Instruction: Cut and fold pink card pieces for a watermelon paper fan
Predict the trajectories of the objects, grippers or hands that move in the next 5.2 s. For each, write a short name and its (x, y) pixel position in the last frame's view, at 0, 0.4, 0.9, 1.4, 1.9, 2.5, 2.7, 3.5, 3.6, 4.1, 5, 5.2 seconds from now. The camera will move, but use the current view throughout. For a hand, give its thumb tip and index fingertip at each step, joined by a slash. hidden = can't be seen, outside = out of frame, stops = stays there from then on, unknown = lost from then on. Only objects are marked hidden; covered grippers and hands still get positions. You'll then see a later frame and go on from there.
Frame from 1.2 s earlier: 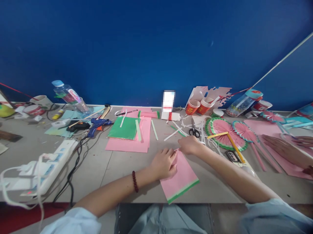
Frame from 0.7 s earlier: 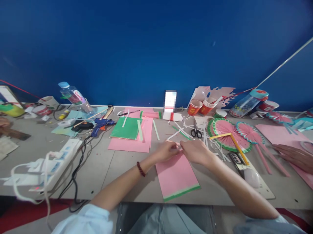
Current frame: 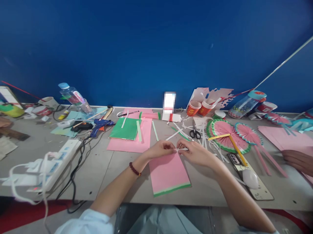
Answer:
pink card with green edge: (169, 174) (167, 173) (170, 170) (173, 170) (175, 166) (171, 154) (170, 152) stops
black-handled scissors: (194, 133) (194, 133) (194, 133) (194, 134) (198, 131) (196, 133) (192, 141) (193, 147) (192, 148) (189, 148) stops
short white tape piece: (183, 150) (182, 149) (180, 144) (182, 146) (181, 143) (171, 131) stops
left hand: (178, 151)/(175, 154) (176, 152)/(173, 154) (174, 147)/(172, 150) (175, 147)/(173, 150) (174, 144)/(170, 148) (167, 136)/(167, 137) (166, 135)/(166, 135) (165, 136)/(165, 136) (165, 136)/(166, 136) (166, 136)/(166, 137) stops
right hand: (182, 150)/(178, 149) (179, 151)/(175, 149) (191, 133)/(192, 135) (195, 135)/(199, 138) (198, 131)/(198, 135) (195, 132)/(194, 137) (197, 143)/(191, 145) (196, 152)/(193, 149) (194, 152)/(192, 150) (189, 152)/(188, 150) (187, 150)/(187, 150) (186, 150)/(186, 150)

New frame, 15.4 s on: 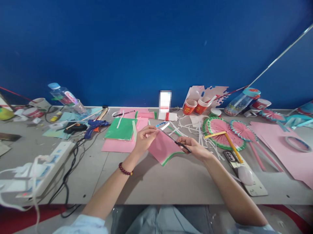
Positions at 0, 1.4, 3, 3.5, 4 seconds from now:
left hand: (159, 132)/(159, 134) (161, 134)/(162, 140) stops
right hand: (179, 147)/(178, 147) (185, 144)/(181, 146) (184, 144)/(180, 145) unknown

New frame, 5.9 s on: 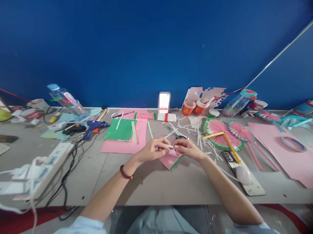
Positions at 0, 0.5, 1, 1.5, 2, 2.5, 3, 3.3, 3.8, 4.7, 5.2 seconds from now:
pink card with green edge: (171, 159) (171, 157) (167, 162) (168, 168) (174, 148) (175, 153) (177, 160) stops
short white tape piece: (170, 147) (177, 141) (189, 133) hidden hidden hidden hidden hidden hidden hidden hidden
left hand: (169, 151)/(173, 154) (166, 146)/(168, 149) (162, 136)/(163, 139) (170, 145)/(170, 148) (161, 140)/(159, 143) (166, 141)/(166, 147) (169, 147)/(170, 151) (169, 148)/(169, 154) (168, 148)/(170, 154) (169, 143)/(170, 147) (171, 145)/(173, 146)
right hand: (174, 147)/(173, 150) (184, 137)/(185, 141) (185, 132)/(187, 134) (174, 141)/(173, 143) (187, 130)/(185, 133) (177, 140)/(172, 138) (172, 145)/(167, 143) (172, 145)/(166, 145) (173, 145)/(169, 145) (174, 141)/(170, 141) (172, 142)/(168, 141)

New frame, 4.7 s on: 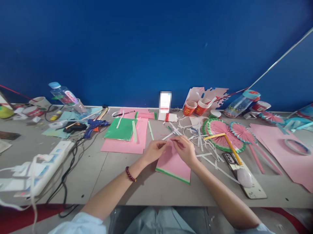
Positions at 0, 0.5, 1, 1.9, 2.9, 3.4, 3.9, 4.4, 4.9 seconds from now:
pink card with green edge: (174, 162) (176, 161) (175, 164) (175, 163) (175, 163) (176, 154) (170, 148) (170, 145) (170, 144)
long white tape backing strip: hidden hidden hidden hidden hidden (184, 134) (214, 124) hidden hidden
left hand: (169, 143)/(170, 147) (171, 145)/(173, 146) (170, 147)/(170, 153) (170, 147)/(173, 151) (170, 148)/(174, 151) (165, 140)/(169, 141) (161, 136)/(162, 136) (158, 134)/(158, 132) (158, 134)/(159, 135)
right hand: (175, 141)/(171, 141) (172, 142)/(168, 141) (172, 143)/(169, 145) (173, 144)/(169, 144) (172, 143)/(171, 144) (192, 130)/(191, 132) (224, 122)/(222, 125) (191, 129)/(187, 130) (185, 132)/(185, 131)

